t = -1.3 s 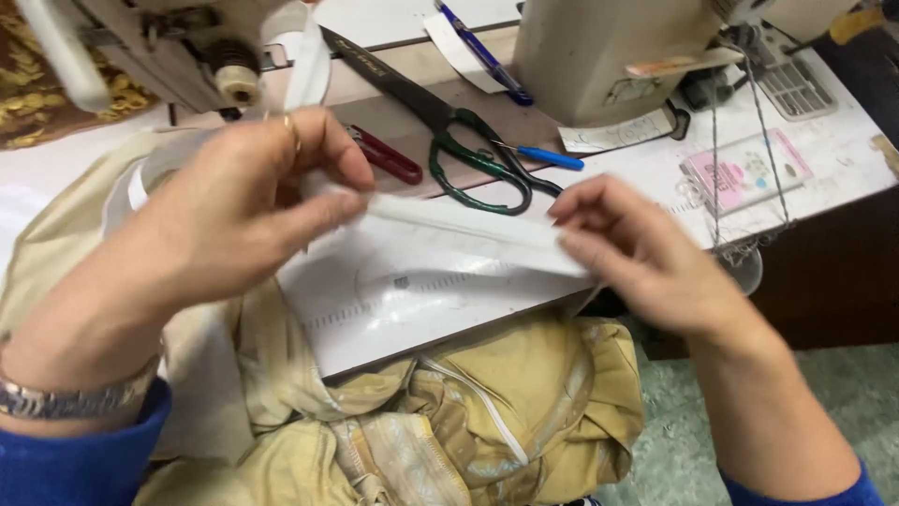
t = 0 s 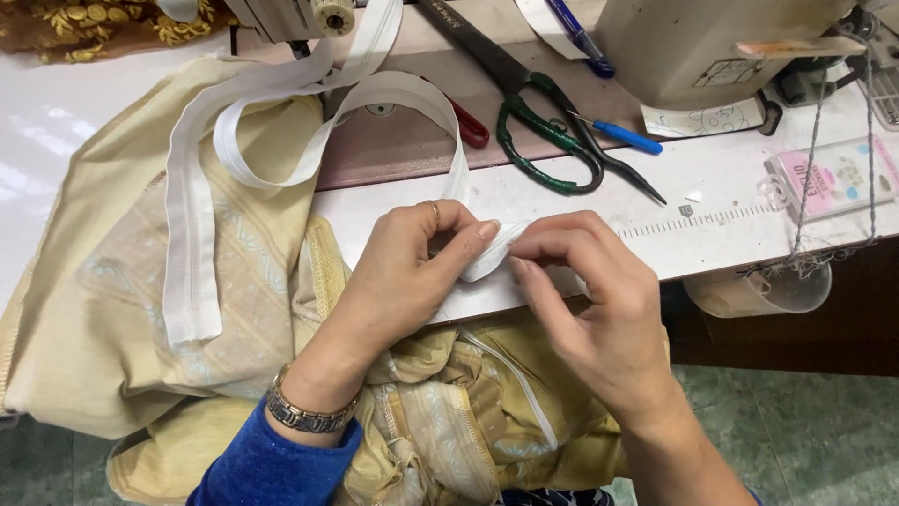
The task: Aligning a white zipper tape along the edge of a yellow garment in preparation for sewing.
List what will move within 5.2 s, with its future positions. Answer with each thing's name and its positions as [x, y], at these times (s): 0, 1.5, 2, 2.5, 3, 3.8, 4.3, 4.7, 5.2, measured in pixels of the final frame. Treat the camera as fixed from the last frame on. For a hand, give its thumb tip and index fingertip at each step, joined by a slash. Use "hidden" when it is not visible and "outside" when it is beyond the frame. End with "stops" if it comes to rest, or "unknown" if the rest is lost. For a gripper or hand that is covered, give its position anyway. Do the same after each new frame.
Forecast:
white zipper tape: [393, 89] [413, 91] [417, 60] [421, 62] [431, 64] [442, 123] [397, 120] [366, 131] [411, 126]
left hand: [495, 227]/[480, 260] [518, 269]/[504, 247] [513, 227]/[501, 195] [511, 238]/[490, 188] [512, 240]/[491, 186] [482, 218]/[470, 167] [445, 206]/[348, 81] [387, 185]/[300, 7] [420, 263]/[399, 167]
right hand: [520, 259]/[515, 254] [574, 259]/[590, 256] [515, 298]/[534, 290] [539, 251]/[537, 258] [537, 256]/[536, 262] [671, 236]/[665, 241] [551, 332]/[569, 321] [451, 424]/[468, 370] [881, 246]/[876, 262]

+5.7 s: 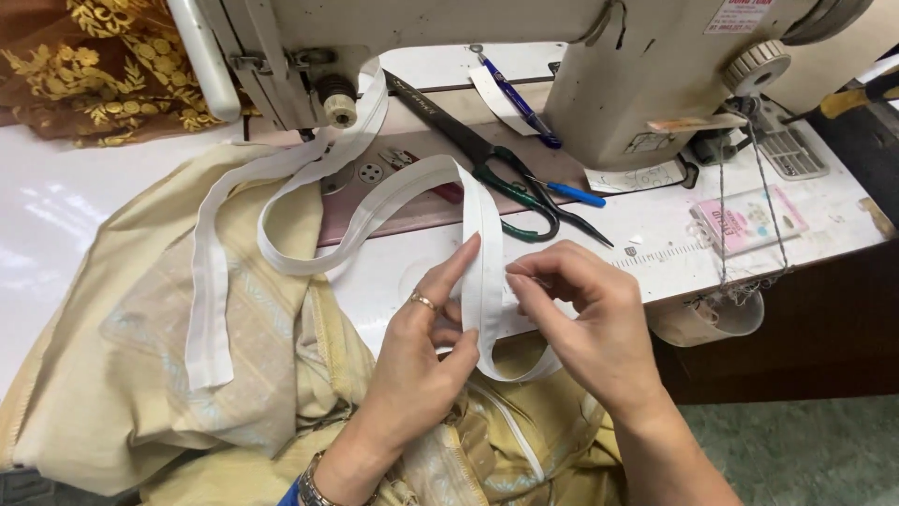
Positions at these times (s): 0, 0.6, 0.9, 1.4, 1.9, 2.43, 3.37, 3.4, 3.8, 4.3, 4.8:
white zipper tape: [421, 176] [426, 178] [425, 186] [409, 199] [409, 211] [410, 207] [411, 207] [411, 208] [420, 198] [319, 238] outside
left hand: [481, 327]/[478, 240] [493, 322]/[482, 247] [474, 308]/[464, 294] [471, 302]/[455, 238] [465, 305]/[448, 237] [468, 306]/[453, 235] [462, 318]/[458, 239] [460, 324]/[462, 239] [461, 335]/[474, 256] [346, 277]/[280, 209] outside
right hand: [514, 280]/[508, 277] [536, 262]/[534, 259] [551, 256]/[566, 262] [507, 268]/[497, 261] [517, 242]/[521, 243] [499, 250]/[505, 256] [531, 258]/[534, 265] [539, 253]/[542, 261] [540, 259]/[532, 268] [513, 354]/[495, 337] [465, 460]/[450, 461]

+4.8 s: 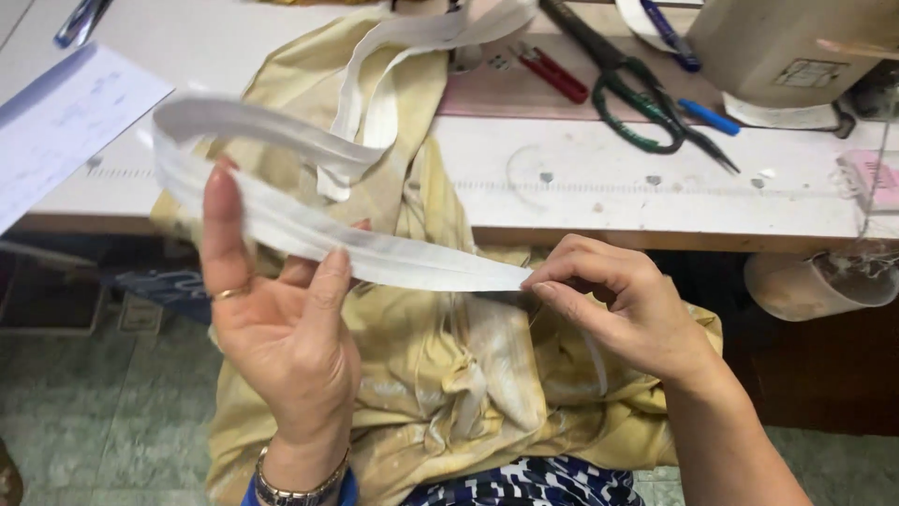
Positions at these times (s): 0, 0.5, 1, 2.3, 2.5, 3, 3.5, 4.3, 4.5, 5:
white zipper tape: [288, 225] [227, 343] [240, 312] [388, 336] [388, 339] [390, 344] [388, 341] [367, 335] [351, 336] [342, 342]
left hand: [347, 258]/[220, 184] [266, 357]/[168, 311] [210, 320]/[88, 269] [515, 353]/[516, 304] [508, 353]/[513, 302] [513, 357]/[511, 304] [503, 352]/[495, 302] [467, 347]/[452, 300] [445, 349]/[432, 305] [450, 359]/[441, 312]
right hand: [541, 288]/[525, 291] [517, 305]/[517, 281] [549, 299]/[557, 287] [545, 344]/[556, 351] [588, 335]/[595, 343] [540, 352]/[546, 360] [596, 333]/[604, 337] [613, 307]/[614, 313] [570, 338]/[571, 334] [493, 353]/[504, 359]

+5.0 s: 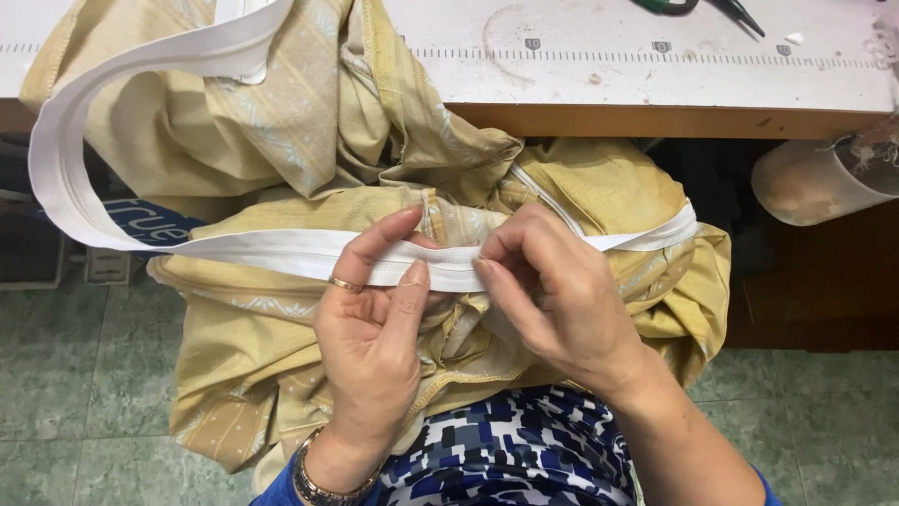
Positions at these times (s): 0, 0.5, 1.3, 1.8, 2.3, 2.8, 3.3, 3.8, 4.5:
white zipper tape: [288, 252] [292, 249] [287, 252] [347, 226] [340, 251] [323, 255] [309, 248] [319, 241] [345, 234]
left hand: [426, 270]/[415, 216] [413, 264]/[396, 207] [397, 266]/[374, 212] [312, 219]/[282, 166] [541, 354]/[538, 289] [450, 265]/[416, 211] [452, 273]/[444, 240] [448, 277]/[459, 245] [500, 276]/[494, 222]
right hand: [479, 262]/[494, 269] [557, 245]/[561, 249] [560, 248]/[566, 252] [650, 236]/[653, 241] [647, 232]/[655, 236] [576, 270]/[580, 269] [494, 262]/[498, 272] [528, 256]/[528, 261] [545, 272]/[544, 265]

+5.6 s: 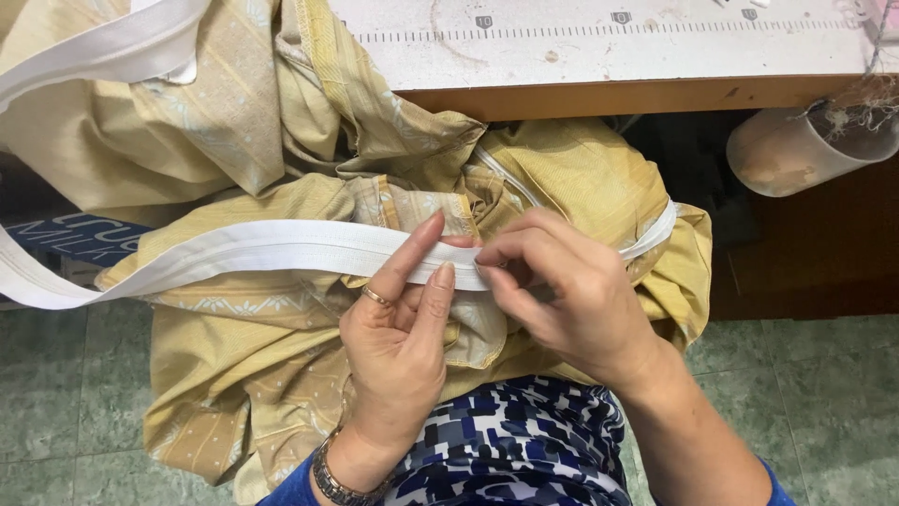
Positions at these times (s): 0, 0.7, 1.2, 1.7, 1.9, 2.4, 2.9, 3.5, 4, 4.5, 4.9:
white zipper tape: [288, 243] [284, 243] [286, 242] [279, 250] [272, 246] [257, 245] [266, 264] [272, 236] [265, 233] [267, 233] [274, 234]
left hand: [452, 275]/[436, 219] [449, 272]/[436, 216] [450, 277]/[438, 222] [393, 270]/[361, 222] [410, 272]/[367, 211] [419, 274]/[366, 212] [413, 276]/[390, 226] [416, 250]/[415, 210] [427, 271]/[404, 202] [413, 265]/[387, 193] [412, 264]/[386, 196]
right hand: [479, 270]/[484, 261] [505, 261]/[513, 261] [484, 269]/[488, 267] [640, 180]/[646, 185] [562, 231]/[553, 216] [479, 249]/[483, 264] [468, 266]/[478, 270] [492, 255]/[478, 254] [452, 256]/[457, 261] [531, 229]/[536, 233] [518, 229]/[529, 230]

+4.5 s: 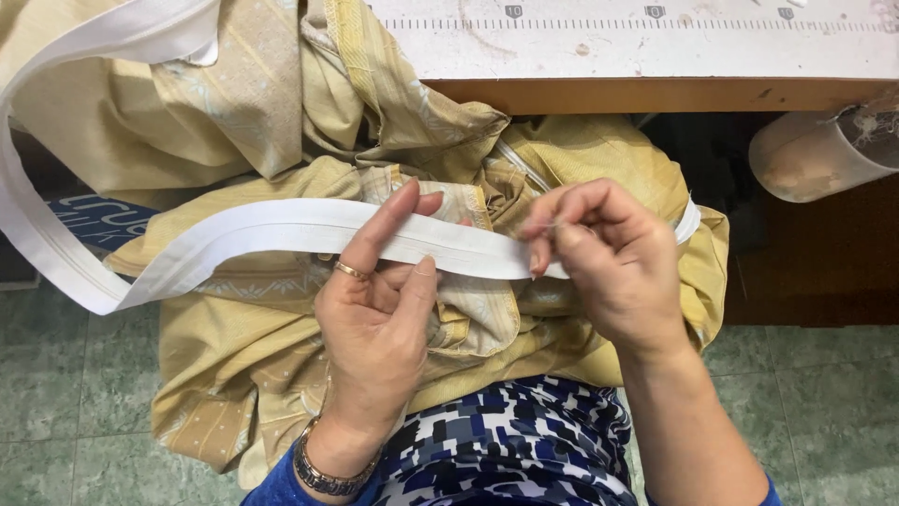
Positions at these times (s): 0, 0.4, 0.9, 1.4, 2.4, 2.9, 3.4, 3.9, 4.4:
white zipper tape: [288, 225] [295, 225] [297, 227] [291, 229] [277, 238] [243, 199] [304, 296] [289, 273] [289, 278]
left hand: [434, 262]/[410, 188] [432, 261]/[409, 191] [434, 259]/[406, 188] [433, 261]/[404, 186] [430, 265]/[402, 192] [364, 221]/[296, 142] [471, 290]/[474, 238] [440, 273]/[416, 200] [444, 280]/[428, 209]
right hand: [555, 230]/[560, 233] [541, 229]/[553, 230] [500, 250]/[507, 249] [503, 253]/[506, 249] [505, 247]/[512, 252] [549, 240]/[550, 249] [534, 249]/[534, 254] [650, 179]/[653, 190] [500, 252]/[508, 261]

